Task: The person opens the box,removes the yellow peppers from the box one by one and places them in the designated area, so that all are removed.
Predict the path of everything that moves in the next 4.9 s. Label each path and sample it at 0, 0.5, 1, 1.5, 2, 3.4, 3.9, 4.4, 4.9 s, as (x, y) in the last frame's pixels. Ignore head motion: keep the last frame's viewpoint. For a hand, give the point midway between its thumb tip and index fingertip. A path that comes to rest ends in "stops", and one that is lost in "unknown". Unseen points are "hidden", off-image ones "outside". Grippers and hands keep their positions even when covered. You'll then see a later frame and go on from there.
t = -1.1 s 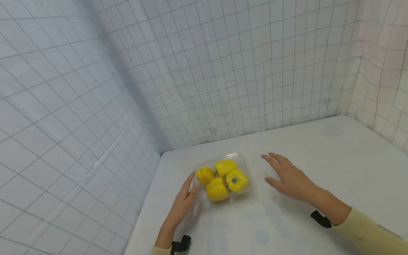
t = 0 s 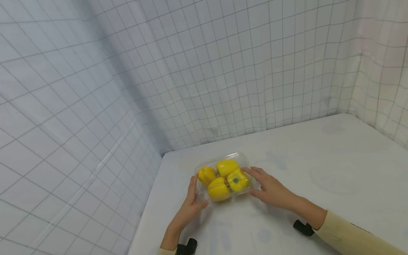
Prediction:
clear plastic clamshell box: (223, 177) (223, 177) (223, 177) (223, 178) (222, 177) (221, 174) (220, 172) (220, 170) (220, 168)
left hand: (197, 187) (194, 186) (192, 187) (191, 187) (190, 186) (187, 175) (187, 172) (187, 168) (186, 165)
right hand: (238, 179) (239, 179) (240, 179) (240, 180) (239, 176) (241, 163) (241, 160) (240, 157) (239, 155)

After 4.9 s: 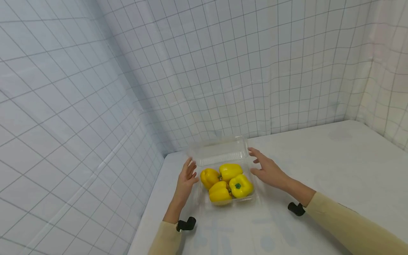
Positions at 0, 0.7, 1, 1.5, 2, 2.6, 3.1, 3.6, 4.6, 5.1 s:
left hand: (189, 167) (189, 163) (189, 162) (189, 161) (190, 160) (192, 159) (194, 162) (195, 165) (190, 168) (191, 175)
right hand: (243, 158) (241, 156) (240, 155) (239, 153) (238, 152) (238, 154) (240, 157) (240, 158) (239, 163) (236, 176)

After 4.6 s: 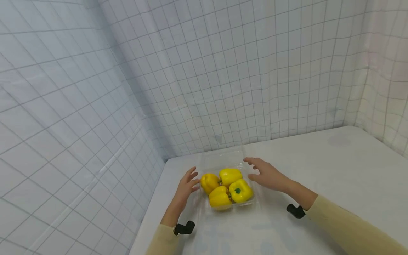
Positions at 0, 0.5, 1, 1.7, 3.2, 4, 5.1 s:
yellow bell pepper: (241, 191) (241, 191) (241, 191) (241, 192) (246, 175) (255, 168) (267, 172)
left hand: (190, 173) (191, 180) (191, 185) (193, 193) stops
right hand: (239, 168) (236, 180) (234, 187) (234, 189) (239, 172) (248, 162) (258, 164)

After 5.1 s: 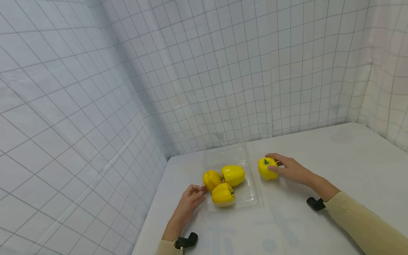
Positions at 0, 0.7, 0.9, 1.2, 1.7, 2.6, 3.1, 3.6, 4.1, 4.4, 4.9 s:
right hand: (260, 161) (261, 161) (261, 161) (261, 161) (260, 159) (251, 158) (242, 161) (232, 167) (225, 173) (223, 174) (221, 176)

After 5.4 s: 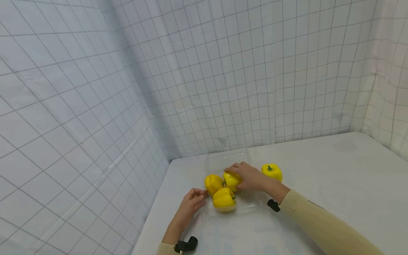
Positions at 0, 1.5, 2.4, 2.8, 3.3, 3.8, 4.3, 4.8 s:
yellow bell pepper: (234, 181) (235, 177) (236, 178) (238, 177) (242, 176) (246, 175) (250, 176) (255, 178)
right hand: (223, 180) (224, 177) (227, 177) (229, 176) (233, 175) (237, 175) (242, 176) (248, 178)

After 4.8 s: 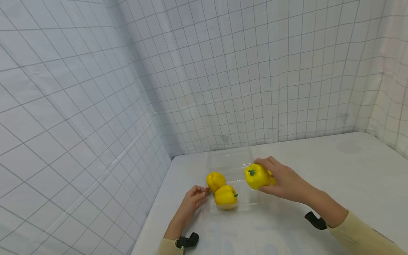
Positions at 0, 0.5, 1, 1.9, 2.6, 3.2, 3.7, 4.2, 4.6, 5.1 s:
yellow bell pepper: (258, 176) (262, 180) (269, 182) (277, 188) (280, 192) stops
right hand: (250, 176) (255, 179) (262, 181) (270, 187) (272, 190) (273, 190) (273, 189) (272, 190) (273, 188) (269, 179)

